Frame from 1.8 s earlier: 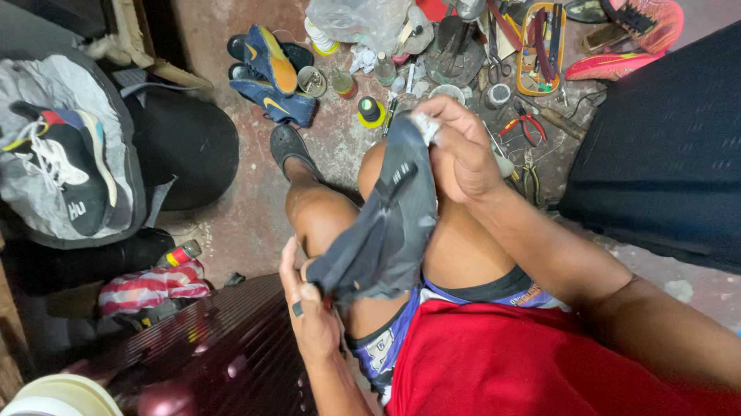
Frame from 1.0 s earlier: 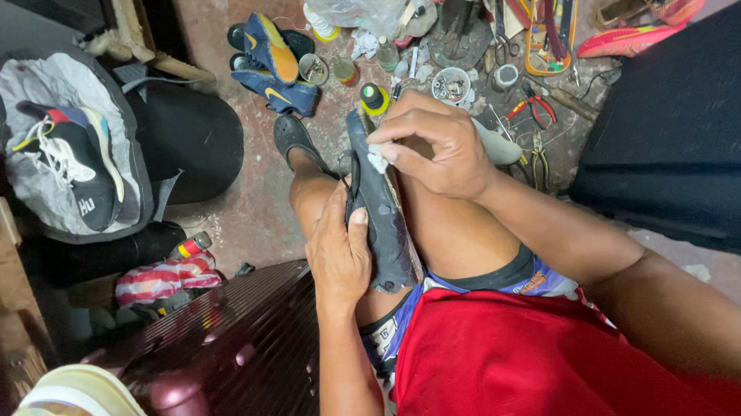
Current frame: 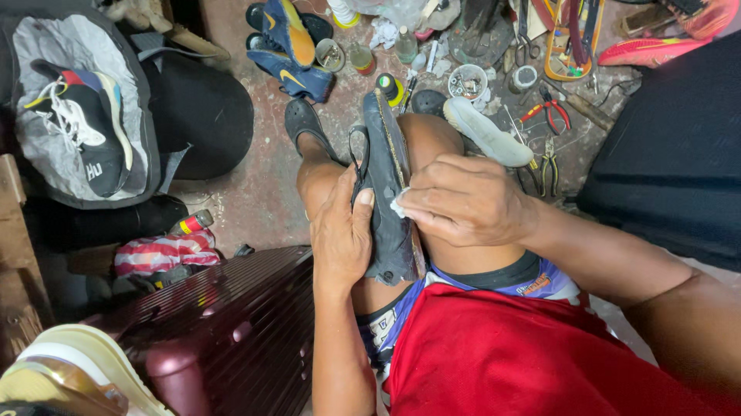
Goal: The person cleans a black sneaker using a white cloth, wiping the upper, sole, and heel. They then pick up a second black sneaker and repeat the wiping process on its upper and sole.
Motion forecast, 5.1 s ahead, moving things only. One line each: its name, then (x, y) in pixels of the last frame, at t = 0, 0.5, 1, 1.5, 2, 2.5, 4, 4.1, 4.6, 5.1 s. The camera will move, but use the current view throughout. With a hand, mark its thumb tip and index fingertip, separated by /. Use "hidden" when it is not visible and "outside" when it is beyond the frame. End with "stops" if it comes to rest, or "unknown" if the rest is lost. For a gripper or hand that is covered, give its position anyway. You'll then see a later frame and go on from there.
black sneaker upper: (386, 191) (385, 192) (381, 190) (384, 189) (394, 197) (385, 155) (411, 219) (410, 222) (396, 245) (385, 255)
small white cloth wad: (401, 205) (399, 204) (395, 212) (443, 163) (410, 171) (468, 124) (523, 203) (524, 215) (511, 281) (469, 272)
left hand: (364, 190)/(357, 161) (363, 190)/(354, 163) (357, 187)/(353, 159) (366, 194)/(346, 164) (385, 194)/(364, 160) (388, 195)/(335, 141) (354, 270)/(309, 239) (355, 255)/(308, 229) (345, 271)/(310, 243) (342, 265)/(312, 259)
right hand: (410, 211)/(402, 196) (414, 204)/(405, 197) (413, 221)/(400, 211) (448, 160)/(450, 149) (414, 168)/(415, 160) (476, 119)/(467, 106) (525, 209)/(528, 198) (525, 221)/(527, 209) (513, 286)/(521, 272) (477, 274)/(477, 269)

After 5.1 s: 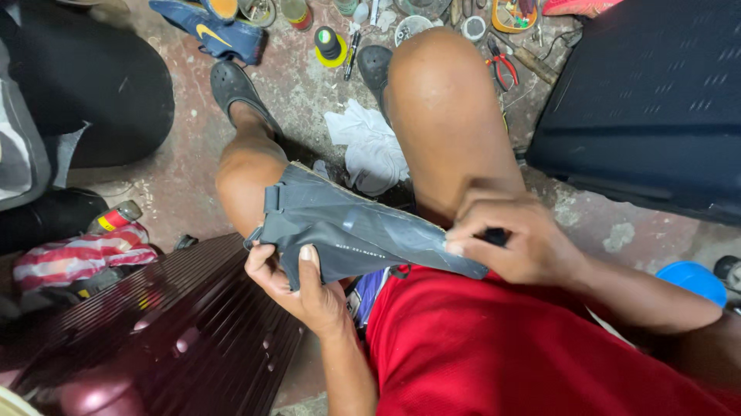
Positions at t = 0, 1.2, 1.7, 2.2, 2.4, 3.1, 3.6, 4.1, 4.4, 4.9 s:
black sneaker upper: (353, 233) (361, 235) (305, 223) (314, 232) (307, 235) (288, 247) (292, 248) (360, 229) (340, 221) (328, 264)
small white cloth wad: (449, 245) (304, 175) (330, 158) (279, 189) (292, 205) (372, 237) (298, 204) (398, 155) (425, 119) (274, 208)
left hand: (305, 250)/(268, 247) (327, 254)/(291, 249) (294, 270)/(174, 228) (291, 238)/(226, 224) (270, 242)/(209, 229) (230, 276)/(172, 248) (320, 268)/(251, 277) (368, 281)/(360, 268) (327, 248)/(277, 231) (283, 210)/(298, 189)
right hand: (458, 246)/(458, 240) (304, 173)/(313, 168) (336, 146)/(334, 145) (292, 191)/(293, 178) (308, 209)/(304, 199) (371, 238)/(370, 234) (320, 205)/(329, 196) (398, 139)/(399, 133) (423, 114)/(419, 99) (282, 207)/(272, 191)

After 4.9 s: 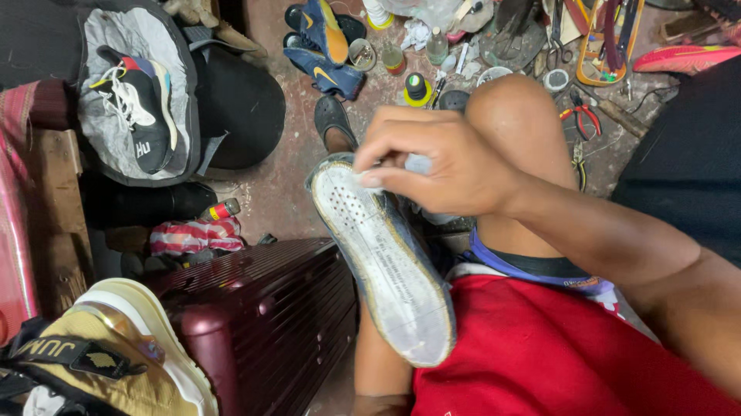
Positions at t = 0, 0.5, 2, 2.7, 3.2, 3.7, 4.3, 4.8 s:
black sneaker upper: (382, 260) (373, 238) (348, 186) (339, 119) (356, 102) (343, 108) (365, 145) (483, 243)
small white cloth wad: (368, 180) hidden (568, 96) hidden hidden hidden hidden hidden
white shoe sole: (498, 129) (498, 129) (498, 129) (502, 146) (500, 146) (563, 93) (520, 171) (380, 255)
left hand: (356, 208)/(370, 196) (357, 205)/(375, 193) (307, 173)/(323, 151) (303, 111)/(290, 105) (322, 90)/(296, 81) (288, 113)/(304, 90) (283, 133)/(263, 104) (501, 236)/(530, 163)
right hand: (373, 181)/(370, 169) (368, 222)/(367, 214) (574, 103)/(577, 97) (540, 173)/(536, 187) (527, 179)/(514, 187) (595, 151)/(588, 132) (564, 192)/(542, 161) (555, 186)/(554, 142)

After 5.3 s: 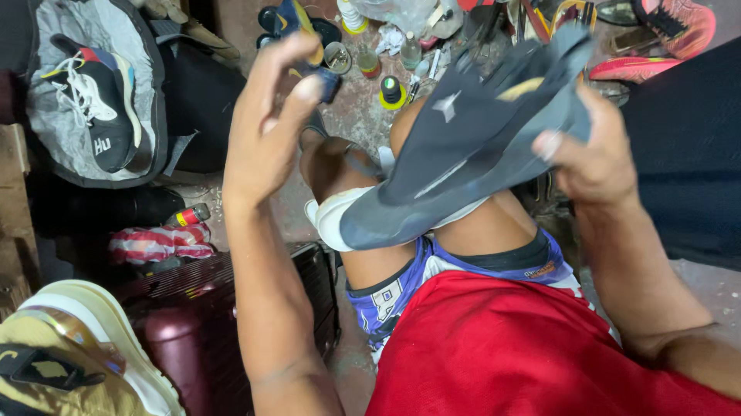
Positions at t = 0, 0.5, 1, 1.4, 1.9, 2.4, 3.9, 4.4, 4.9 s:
black sneaker upper: (475, 144) (517, 89) (380, 38) (313, 67) (314, 49) (270, 65) (291, 67) (247, 152) (274, 86)
white shoe sole: (339, 215) (378, 189) (280, 121) (267, 113) (268, 90) (259, 102) (242, 101) (253, 76) (192, 86)
left hand: (318, 93)/(317, 59) (355, 217)/(353, 204) (314, 138)/(278, 106) (241, 105)/(265, 63) (277, 102)/(282, 73) (267, 106)/(293, 75) (252, 116)/(275, 72) (264, 125)/(299, 90) (255, 130)/(301, 74)
right hand: (544, 139)/(532, 85) (616, 115)/(565, 95) (471, 78)/(483, 19) (354, 139)/(385, 79) (364, 76)/(369, 38) (337, 130)/(337, 48) (350, 123)/(349, 74) (337, 216)/(310, 172) (318, 174)/(337, 95)

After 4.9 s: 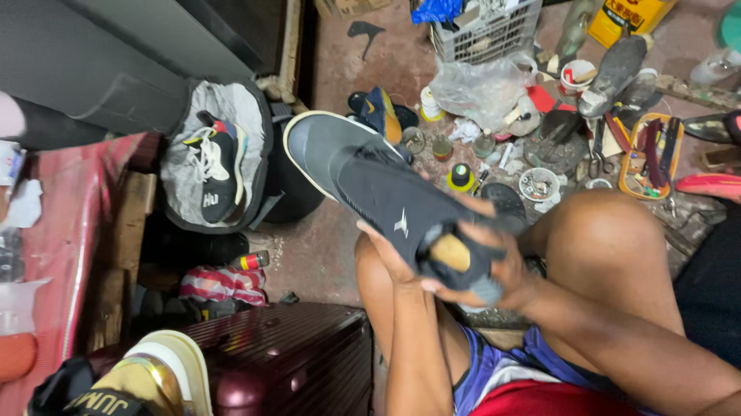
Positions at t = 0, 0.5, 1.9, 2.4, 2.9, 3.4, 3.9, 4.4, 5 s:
black sneaker upper: (388, 196) (406, 172) (384, 221) (382, 226) (386, 229) (391, 232) (387, 241) stops
white shoe sole: (315, 185) (367, 195) (350, 250) (351, 255) (356, 257) (358, 260) (342, 268) (311, 262) (295, 238)
left hand: (357, 224)/(404, 178) (372, 204)/(395, 172) (295, 243)/(327, 179) (297, 246)/(326, 183) (313, 243)/(329, 181) (312, 240)/(316, 180) (288, 258)/(311, 183) (283, 264)/(304, 188) (301, 270)/(307, 192)
right hand: (420, 288)/(459, 233) (467, 194)/(458, 174) (429, 255)/(433, 212) (438, 252)/(440, 214) (445, 254)/(443, 215) (446, 256)/(444, 222) (449, 268)/(443, 228) (447, 283)/(445, 243) (449, 283)/(446, 242)

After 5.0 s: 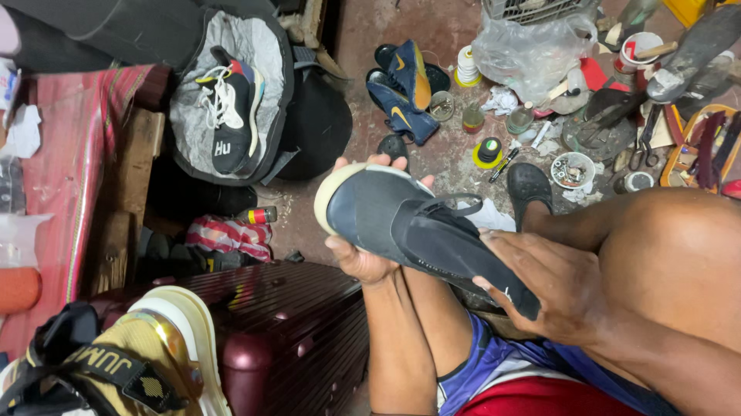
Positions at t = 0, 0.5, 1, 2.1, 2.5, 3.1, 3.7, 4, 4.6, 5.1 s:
black sneaker upper: (423, 231) (466, 221) (525, 171) (459, 216) (431, 235) (440, 231) (430, 257) (424, 250) (420, 246) (420, 255)
white shoe sole: (325, 210) (405, 232) (469, 174) (396, 233) (354, 247) (374, 243) (350, 231) (339, 228) (336, 232) (334, 239)
left hand: (331, 247)/(343, 161) (387, 211)/(394, 149) (485, 196)/(491, 167) (345, 193)/(385, 129) (323, 233)/(354, 182) (334, 212)/(367, 166) (318, 267)/(367, 203) (350, 267)/(346, 185) (348, 252)/(349, 203) (344, 255)/(344, 212)
right hand: (485, 279)/(491, 235) (511, 233)/(509, 204) (566, 164)/(564, 150) (513, 248)/(519, 206) (489, 265)/(493, 218) (491, 258)/(496, 220) (474, 288)/(497, 259) (477, 277)/(488, 243) (471, 279)/(484, 247) (485, 308)/(483, 254)

